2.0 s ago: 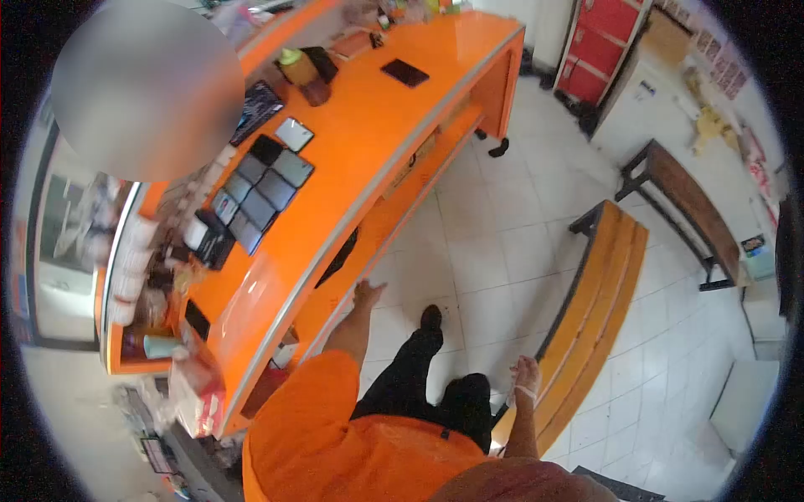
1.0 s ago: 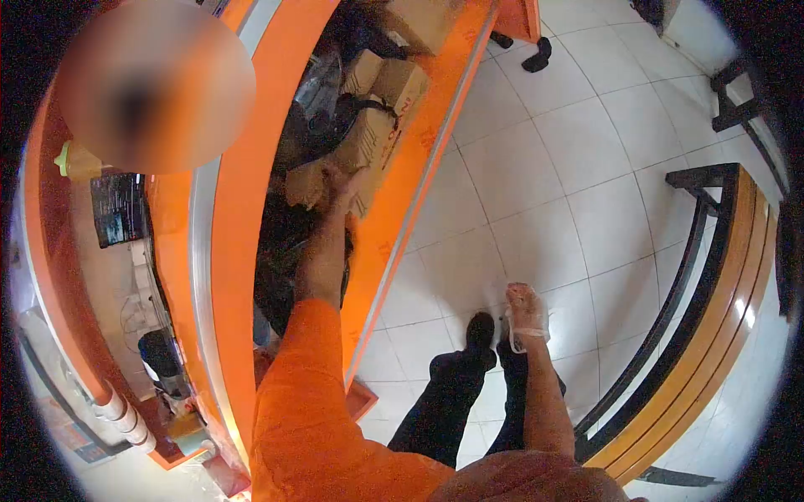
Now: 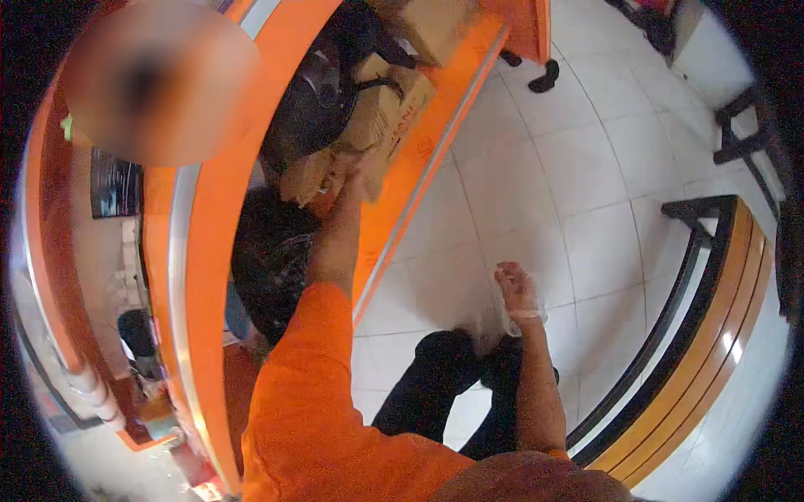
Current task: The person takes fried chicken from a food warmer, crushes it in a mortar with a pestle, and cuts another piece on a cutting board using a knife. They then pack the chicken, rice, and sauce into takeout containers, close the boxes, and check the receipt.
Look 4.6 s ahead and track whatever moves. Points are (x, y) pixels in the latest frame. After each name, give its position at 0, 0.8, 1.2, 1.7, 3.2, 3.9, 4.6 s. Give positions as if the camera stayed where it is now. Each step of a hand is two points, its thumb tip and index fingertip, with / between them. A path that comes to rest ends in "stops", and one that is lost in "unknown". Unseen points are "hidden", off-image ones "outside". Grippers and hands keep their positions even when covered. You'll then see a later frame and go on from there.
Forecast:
stack of brown paper boxes: (322, 173) (330, 164) (323, 168) (335, 164) hidden hidden hidden
left hand: (374, 143)/(346, 135) (299, 150)/(289, 121) (363, 144)/(326, 125) (389, 164)/(352, 136) unknown
right hand: (495, 275)/(498, 269) (516, 242)/(520, 228) (533, 244)/(537, 231) (525, 253)/(526, 240) outside outside unknown

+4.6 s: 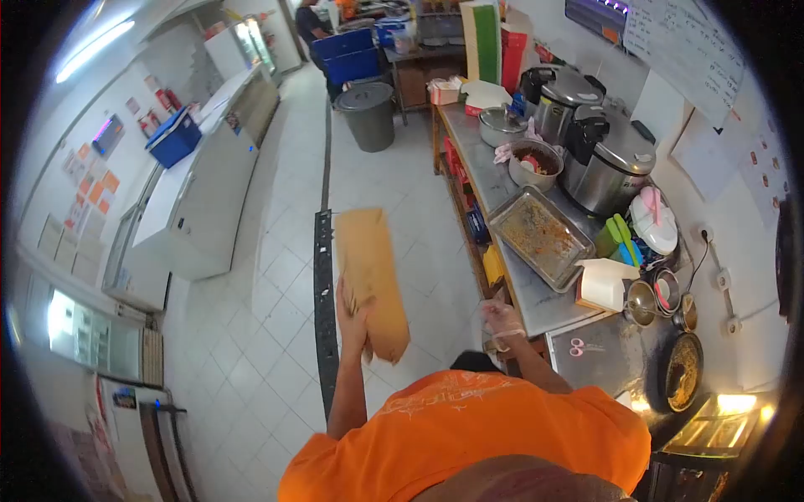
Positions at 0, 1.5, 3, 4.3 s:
stack of brown paper boxes: (371, 286) (468, 84) (477, 90) (477, 90)
brown paper takeout box: hidden hidden (464, 273) (619, 422)
left hand: (372, 301)/(345, 276) (475, 68)/(474, 73) (510, 275)/(502, 287) (601, 435)/(633, 408)
right hand: (490, 306)/(484, 307) (471, 155)/(474, 155) (468, 368)/(472, 369) (616, 436)/(617, 437)

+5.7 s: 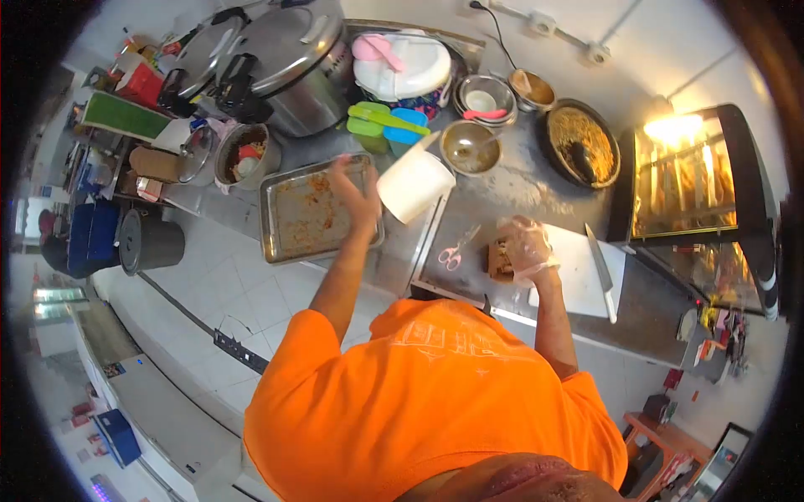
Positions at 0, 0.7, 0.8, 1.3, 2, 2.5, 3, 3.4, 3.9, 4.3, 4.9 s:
plastic container with green lid: (368, 125) (333, 120) (308, 121) (440, 232) (626, 391) (655, 365) (664, 345) (663, 350) (625, 374) (539, 325) (335, 122)
left hand: (383, 173)/(347, 156) (358, 134)/(335, 123) (334, 132)/(302, 123) (439, 258)/(422, 208) (612, 402)/(637, 379) (647, 371)/(661, 355) (660, 359)/(668, 339) (660, 363)/(669, 347) (630, 402)/(644, 370) (544, 377)/(525, 361) (320, 282)/(293, 270)
right hand: (512, 235)/(507, 228) (408, 139)/(410, 133) (411, 144)/(413, 136) (448, 295)/(452, 228) (625, 421)/(653, 389) (667, 382)/(680, 360) (678, 365)/(684, 341) (678, 369)/(683, 347) (634, 404)/(655, 371) (568, 371)/(588, 320) (325, 143)/(325, 104)

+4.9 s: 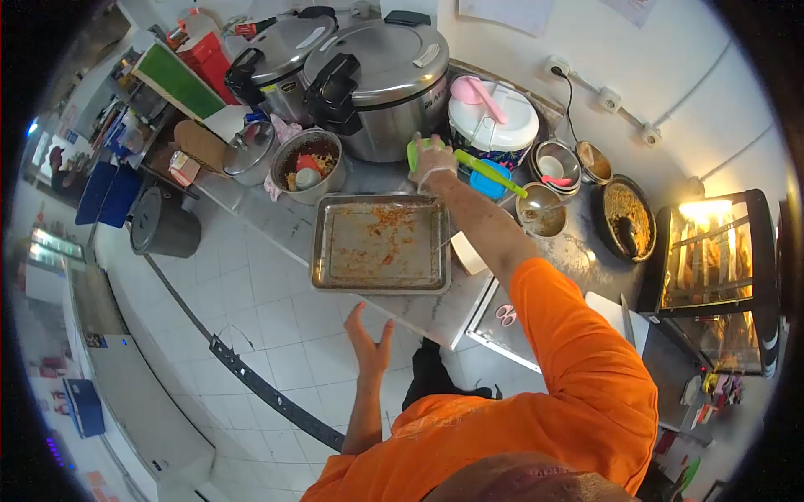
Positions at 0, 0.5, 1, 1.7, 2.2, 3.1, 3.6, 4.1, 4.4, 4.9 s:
green tongs: (490, 173) (486, 167) (488, 170) (594, 206) (669, 339) (756, 385) (752, 394) (733, 402) (709, 429) (680, 398)
blue square lid: (490, 178) (490, 178) (511, 187) (614, 236) (649, 350) (640, 362) stops
translucent pale green container: (487, 191) (487, 191) (492, 191) (562, 219) (653, 329) (670, 331) (669, 339) (670, 358) (671, 365) (669, 372)
left hand: (390, 322)/(361, 303) (457, 210)/(455, 187) (495, 213)/(497, 169) (557, 249)/(574, 211) (633, 339)/(646, 301) (654, 342)/(666, 309) (654, 348)/(666, 313) (653, 371)/(665, 336) (654, 376)/(667, 343) (643, 379)/(668, 342)
right hand: (414, 176)/(420, 135) (506, 173)/(509, 168) (497, 210)/(505, 186) (600, 255)/(597, 249) (656, 355)/(654, 356) (752, 386)/(750, 385) (748, 394)/(746, 390) (724, 422)/(728, 407) (711, 444)/(712, 424) (679, 410)/(689, 396)

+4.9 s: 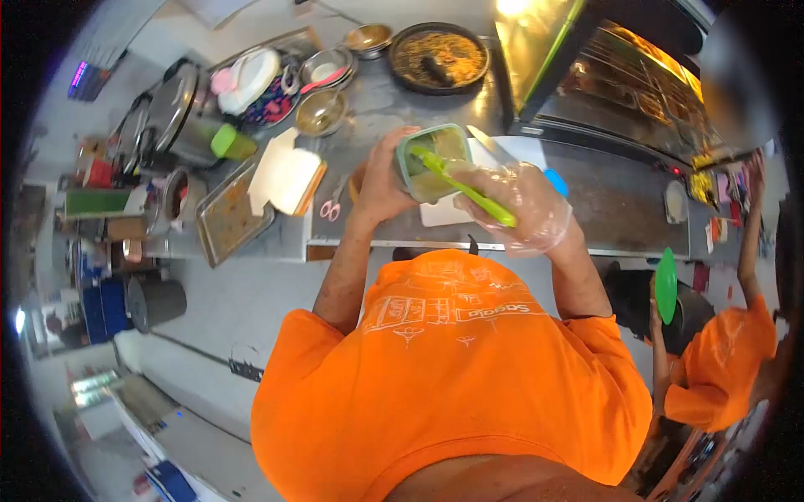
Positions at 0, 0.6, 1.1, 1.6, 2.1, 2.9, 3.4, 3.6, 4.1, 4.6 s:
green tongs: (462, 187) (384, 167) (413, 170) (384, 182) (378, 181) (483, 190) stops
blue square lid: (555, 183) (555, 183) (555, 183) (555, 183) (555, 183) (555, 183) (508, 152) (452, 175) (286, 137) (243, 193)
translucent pale green container: (433, 163) (342, 181) (331, 182) (329, 183) (354, 174) (400, 168) (450, 182) (433, 178) (275, 160) (259, 136)
left hand: (433, 194)/(411, 132) (335, 208)/(306, 165) (327, 205)/(300, 173) (324, 205)/(300, 175) (342, 195)/(323, 155) (417, 193)/(385, 150) (463, 208)/(432, 158) (450, 204)/(417, 147) (282, 193)/(239, 186) (284, 197)/(284, 199)
right hand: (474, 207)/(464, 174) (382, 165)/(382, 163) (412, 171)/(412, 172) (370, 186)/(374, 188) (371, 182)/(369, 175) (528, 196)/(529, 178) (521, 170)/(512, 149) (457, 207)/(440, 158) (266, 158)/(231, 133) (246, 140)/(238, 114)

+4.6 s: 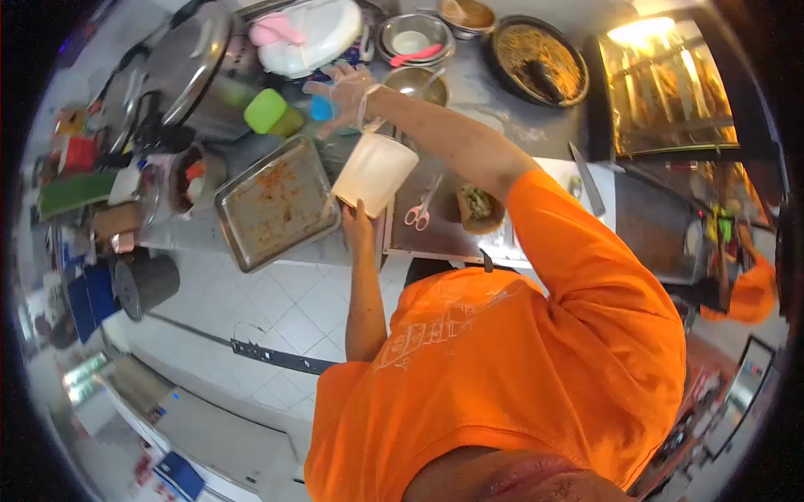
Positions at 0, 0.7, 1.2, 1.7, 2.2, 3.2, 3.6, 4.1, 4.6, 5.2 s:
brown paper takeout box: (477, 207) (483, 204) (464, 260) (329, 280) (302, 301) (320, 277) (350, 277) (358, 265) (503, 276) (655, 249)
green tongs: (571, 216) (572, 211) (567, 186) (259, 103) stops
blue square lid: (322, 107) (322, 107) (322, 107) (322, 107) (280, 188) (317, 98) (312, 103) (321, 101) stops
left hand: (359, 198)/(351, 196) (482, 235)/(471, 179) (486, 279)/(449, 256) (348, 289)/(308, 286) (319, 308)/(285, 309) (336, 294)/(299, 278) (364, 295)/(330, 275) (370, 287)/(335, 263) (496, 300)/(503, 255) (651, 272)/(653, 235)
right hand: (328, 126)/(313, 84) (572, 232)/(580, 235) (560, 208)/(564, 205) (281, 110)/(270, 101) (270, 174)/(267, 173) (321, 123)/(325, 110) (322, 132)/(308, 91) (327, 120)/(328, 95) (561, 326)/(567, 317) (606, 352)/(609, 348)

